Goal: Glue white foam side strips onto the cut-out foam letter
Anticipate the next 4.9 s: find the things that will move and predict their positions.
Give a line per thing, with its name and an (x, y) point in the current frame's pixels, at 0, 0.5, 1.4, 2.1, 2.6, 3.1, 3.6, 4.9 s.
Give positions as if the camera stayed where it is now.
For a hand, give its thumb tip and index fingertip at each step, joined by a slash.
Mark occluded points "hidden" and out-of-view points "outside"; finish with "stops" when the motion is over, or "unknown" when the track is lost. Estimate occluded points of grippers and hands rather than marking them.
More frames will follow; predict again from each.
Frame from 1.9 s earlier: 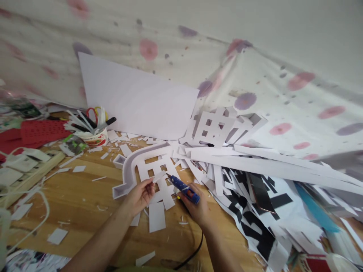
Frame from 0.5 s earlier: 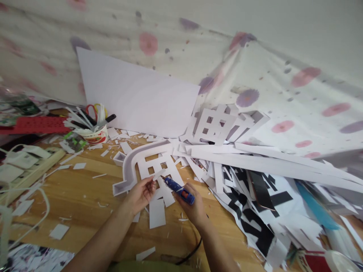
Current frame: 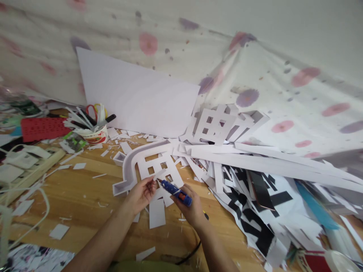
blue hot glue gun: (175, 191) (173, 193) (190, 181) (190, 179) (189, 178) (197, 177) (197, 180) (198, 180)
short white foam strip: (158, 175) (159, 174) (158, 177) (159, 178) (159, 179) (156, 177) (149, 176) (139, 195)
cut-out white foam letter: (147, 162) (147, 162) (147, 162) (147, 162) (147, 162) (147, 162) (147, 162) (142, 169)
left hand: (153, 178)/(153, 178) (154, 178)/(154, 178) (155, 180)/(154, 181) (155, 180)/(155, 182) (155, 181)/(155, 183) (152, 179)/(152, 179) (151, 176)/(150, 178) (131, 183)/(132, 178)
right hand: (172, 196)/(177, 198) (171, 196)/(175, 199) (187, 188)/(186, 186) (186, 186)/(185, 183) (184, 184)/(184, 181) (191, 181)/(192, 178) (193, 182)/(195, 182) (145, 198)/(143, 197)

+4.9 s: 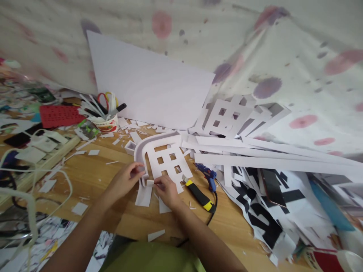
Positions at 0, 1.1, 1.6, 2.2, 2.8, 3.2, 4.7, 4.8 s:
left hand: (143, 171)/(143, 166) (141, 175)/(142, 169) (142, 176)/(143, 169) (146, 180)/(144, 170) (146, 174)/(142, 169) (145, 175)/(142, 170) (147, 181)/(144, 172) (147, 181)/(144, 173)
right hand: (155, 185)/(153, 185) (153, 187)/(151, 188) (152, 186)/(150, 187) (153, 186)/(151, 187) (149, 190)/(146, 185) stops

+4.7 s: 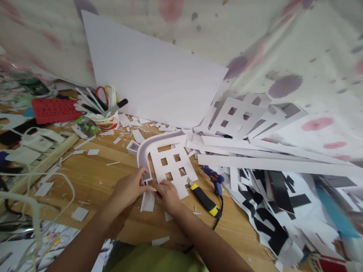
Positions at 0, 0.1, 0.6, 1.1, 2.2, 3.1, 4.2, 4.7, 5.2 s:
blue hot glue gun: (212, 175) (212, 175) (212, 175) (212, 175) (212, 175) (212, 175) (212, 175) (212, 175) (229, 187)
left hand: (151, 186)/(147, 176) (151, 186)/(148, 176) (151, 183)/(147, 177) (145, 175)/(141, 182) (148, 183)/(143, 191) (147, 181)/(145, 184) (139, 159)/(137, 164) (147, 155)/(140, 146) unknown
right hand: (153, 191)/(150, 190) (153, 191)/(150, 190) (159, 195)/(151, 189) (155, 192)/(152, 190) (151, 192)/(148, 191) (152, 193)/(148, 190) (220, 196)/(220, 193) (212, 183)/(214, 176) (229, 196)/(229, 188)

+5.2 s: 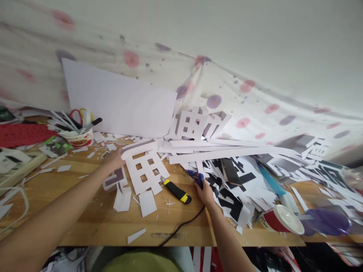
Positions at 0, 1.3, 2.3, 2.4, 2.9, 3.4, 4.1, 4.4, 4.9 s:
rectangular white foam piece: (147, 203) (148, 192) (150, 172) stops
right hand: (196, 183)/(197, 178) (158, 199)/(157, 197) (153, 180)/(151, 182) (153, 180)/(151, 182) (153, 180)/(150, 182) (152, 180)/(151, 184) (151, 181)/(150, 182) (152, 181)/(151, 184) (155, 184)/(153, 184)

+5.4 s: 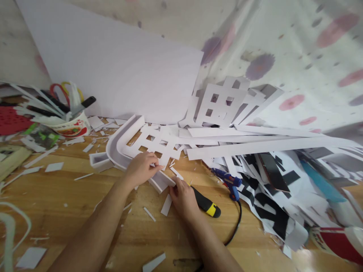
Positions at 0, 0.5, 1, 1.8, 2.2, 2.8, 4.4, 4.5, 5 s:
rectangular white foam piece: (167, 179) (167, 179) (167, 179) (168, 178) (182, 175) (188, 168) (186, 171) stops
yellow and black utility knife: (204, 203) (204, 203) (204, 203) (204, 203) (204, 203) (218, 189) (193, 171) (193, 172) (195, 175)
left hand: (163, 166)/(157, 170) (163, 166)/(157, 171) (163, 166)/(157, 171) (163, 164)/(157, 168) (177, 182)/(185, 167) (187, 174)/(184, 162) (185, 176)/(188, 170) stops
right hand: (174, 187)/(169, 181) (172, 189)/(168, 181) (172, 190)/(168, 175) (173, 187)/(172, 175) (192, 177)/(192, 166) (219, 193)/(215, 182) (199, 178)/(193, 165) (201, 179)/(193, 166) (203, 183)/(195, 169)

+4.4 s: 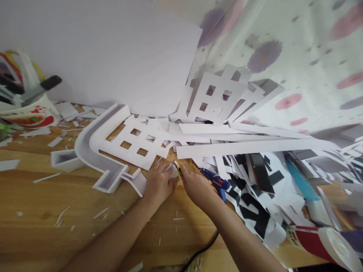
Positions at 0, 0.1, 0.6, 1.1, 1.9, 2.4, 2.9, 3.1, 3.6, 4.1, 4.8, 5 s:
rectangular white foam piece: (172, 171) (173, 171) (173, 170) (173, 169) (174, 169) (175, 169) (172, 172) (172, 171) (173, 171) (174, 170) (180, 172) (178, 175)
yellow and black utility knife: (180, 172) (180, 172) (182, 178) (185, 184) (187, 190) (189, 192) (180, 179) (178, 177) (179, 178) (183, 189) (192, 195) (192, 199)
left hand: (171, 176)/(175, 169) (171, 176)/(175, 169) (172, 176)/(174, 170) (172, 176)/(174, 170) (171, 176)/(173, 170) (171, 176)/(173, 171) (172, 176)/(174, 170) (172, 177)/(175, 169) (171, 177)/(175, 171) (172, 177)/(174, 172) (179, 178)/(184, 161) (177, 182)/(181, 156)
right hand: (186, 179)/(181, 164) (188, 180)/(181, 165) (190, 184)/(183, 169) (192, 190)/(184, 176) (190, 195)/(187, 179) (192, 197)/(188, 183) (183, 181)/(182, 166) (182, 180)/(181, 165) (184, 179)/(181, 165) (190, 190)/(185, 174) (188, 191)/(188, 175) (184, 185)/(184, 175)

